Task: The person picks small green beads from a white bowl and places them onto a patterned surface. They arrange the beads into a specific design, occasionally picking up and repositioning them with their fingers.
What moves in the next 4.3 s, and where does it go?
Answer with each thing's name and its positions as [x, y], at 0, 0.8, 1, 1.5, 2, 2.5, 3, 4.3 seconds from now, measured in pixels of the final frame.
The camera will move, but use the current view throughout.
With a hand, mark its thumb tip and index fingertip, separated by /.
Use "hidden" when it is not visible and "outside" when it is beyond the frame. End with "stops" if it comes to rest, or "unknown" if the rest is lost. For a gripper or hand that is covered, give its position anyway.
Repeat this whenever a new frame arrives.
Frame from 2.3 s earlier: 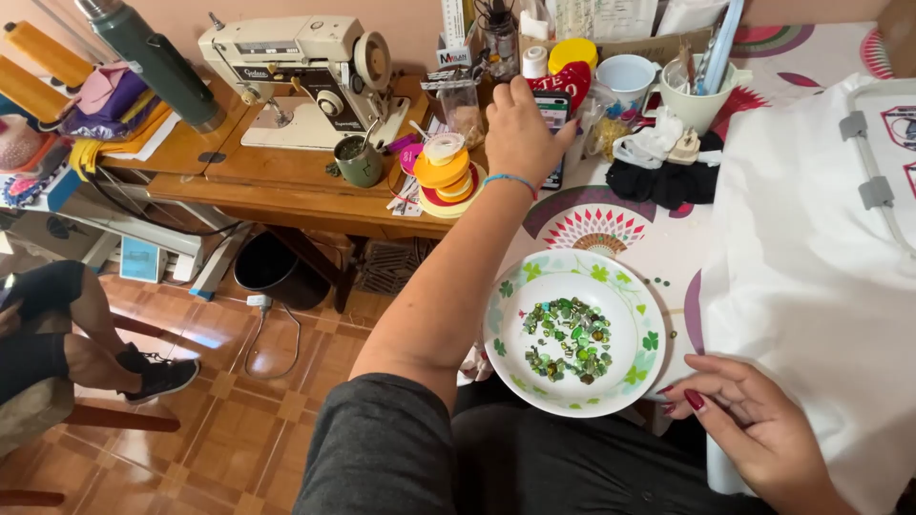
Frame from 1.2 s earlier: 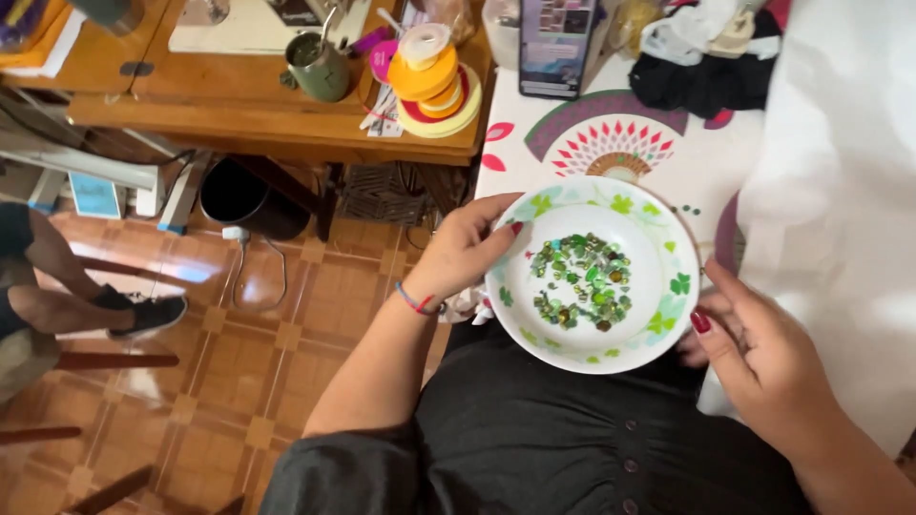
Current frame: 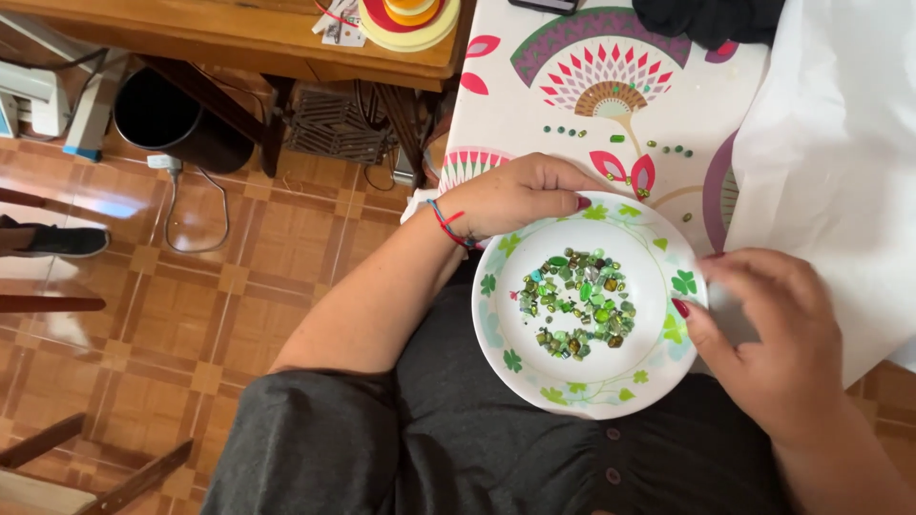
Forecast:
left hand: [584, 206]/[622, 200] [574, 203]/[615, 198] [572, 205]/[618, 200] [569, 208]/[620, 201] [575, 210]/[617, 200] [573, 211]/[619, 201] [565, 214]/[614, 204] [573, 212]/[618, 205]
right hand: [697, 303]/[706, 266] [655, 326]/[641, 337] [666, 304]/[635, 311] [652, 297]/[649, 312] [644, 288]/[636, 301] [644, 289]/[654, 298] [652, 264]/[671, 280] [598, 317]/[598, 317]

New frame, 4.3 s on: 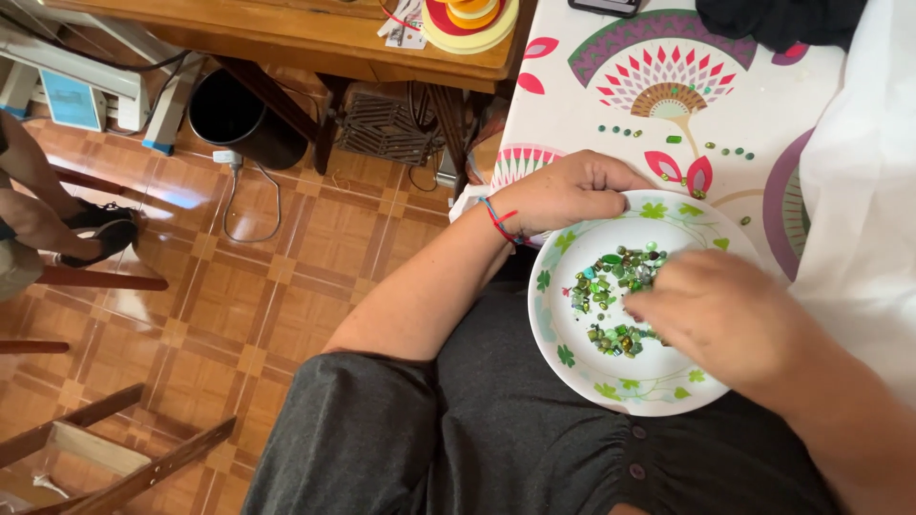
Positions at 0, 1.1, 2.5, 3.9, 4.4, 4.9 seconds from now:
white clover-patterned bowl of green beads: [644, 303] [647, 308] [621, 320] [633, 310] [640, 318] [642, 322]
left hand: [622, 210]/[668, 205] [633, 212]/[670, 204] [577, 230]/[603, 228] [587, 225]/[598, 235] [675, 268]/[672, 251] [659, 279]/[687, 278]
right hand: [641, 316]/[642, 316] [759, 254]/[698, 237] [820, 196]/[842, 129] [773, 323]/[760, 312] [717, 345]/[707, 346] [717, 348]/[738, 369]

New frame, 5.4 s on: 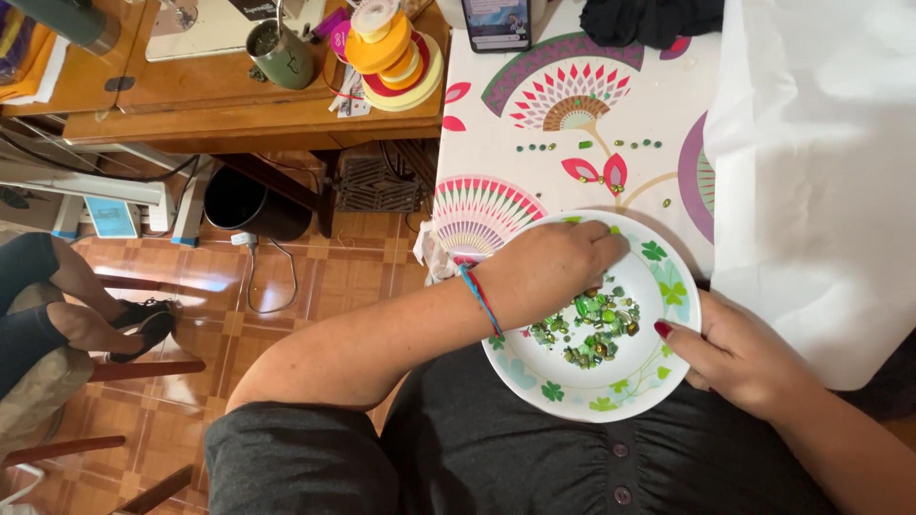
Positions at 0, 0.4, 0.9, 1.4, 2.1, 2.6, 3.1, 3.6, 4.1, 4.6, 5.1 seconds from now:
white clover-patterned bowl of green beads: [591, 316] [593, 316] [592, 317] [592, 316] [598, 312] [598, 308] [599, 308] [599, 302] [591, 298] [591, 301] [584, 301]
left hand: [593, 274]/[607, 258] [574, 273]/[605, 250] [584, 273]/[602, 259] [587, 271]/[601, 264] [550, 245]/[548, 240] [434, 230]/[448, 240] [509, 269]/[506, 257] [510, 228]/[531, 190] [535, 228]/[565, 210] [534, 230]/[563, 221] [540, 227]/[566, 224]
right hand: [664, 329]/[682, 341] [664, 330]/[681, 341] [663, 331]/[683, 347] [662, 331]/[680, 345] [668, 321]/[658, 322] [670, 320]/[655, 306] [674, 319]/[659, 302] [671, 310]/[657, 294] [663, 308]/[651, 282] [657, 318]/[647, 281] [637, 336]/[620, 341]

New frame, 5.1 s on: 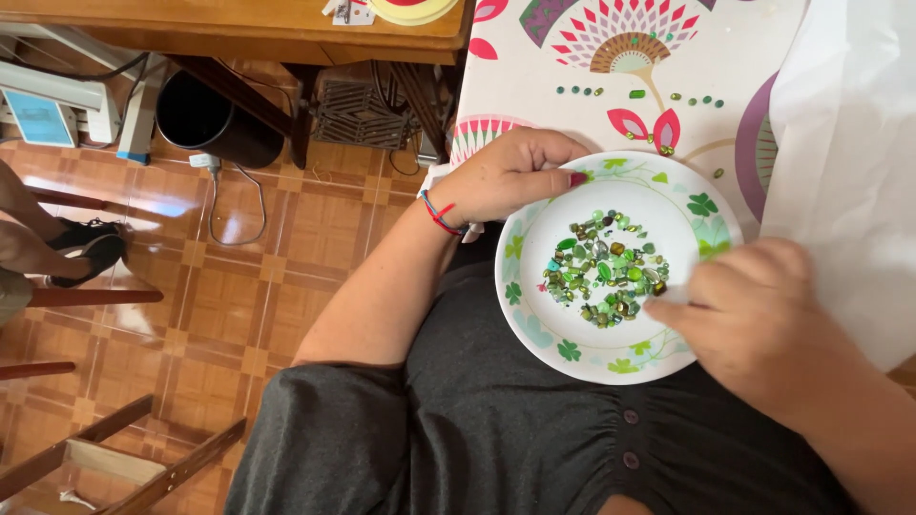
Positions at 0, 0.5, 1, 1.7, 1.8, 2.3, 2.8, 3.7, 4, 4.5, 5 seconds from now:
right hand: [674, 310]/[651, 313] [690, 270]/[663, 265] [630, 329]/[586, 325] [615, 318]/[580, 299] [610, 327]/[588, 320] [606, 309]/[573, 282] [604, 310]/[558, 284] [633, 418]/[601, 393] [665, 410]/[652, 384] [685, 365]/[670, 267] [685, 367]/[657, 283]

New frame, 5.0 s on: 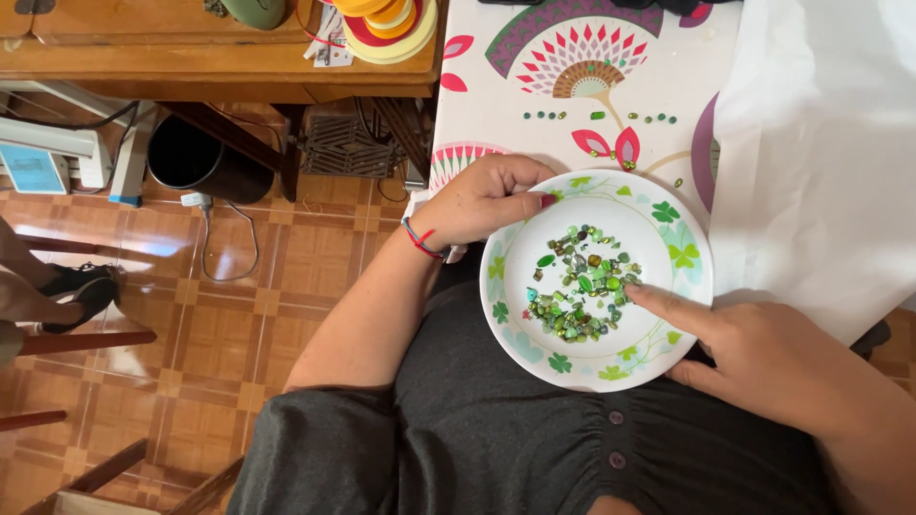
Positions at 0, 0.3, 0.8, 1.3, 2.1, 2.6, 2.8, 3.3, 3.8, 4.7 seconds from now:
right hand: [666, 371]/[633, 292] [678, 391]/[632, 335] [674, 298]/[643, 282] [662, 313]/[625, 299] [641, 306]/[582, 290] [633, 314]/[593, 288] [630, 318]/[593, 304] [626, 318]/[566, 295] [734, 242]/[692, 228] [668, 263]/[647, 251]

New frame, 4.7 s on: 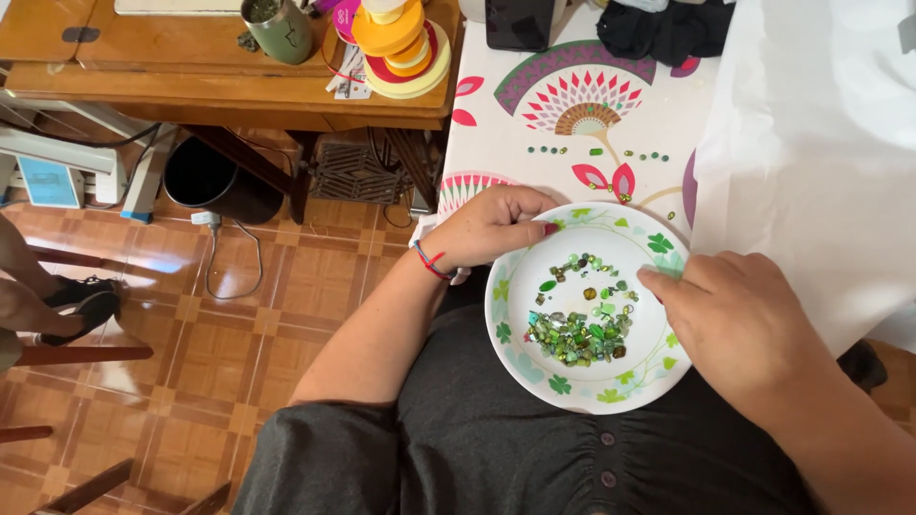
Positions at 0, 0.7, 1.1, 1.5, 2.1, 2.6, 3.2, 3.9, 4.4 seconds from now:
right hand: [665, 292]/[646, 279] [648, 322]/[624, 307] [643, 305]/[609, 300] [631, 294]/[591, 269] [624, 290]/[583, 268] [631, 322]/[586, 315] [628, 309]/[595, 299] [634, 331]/[621, 311] [578, 367]/[572, 367]

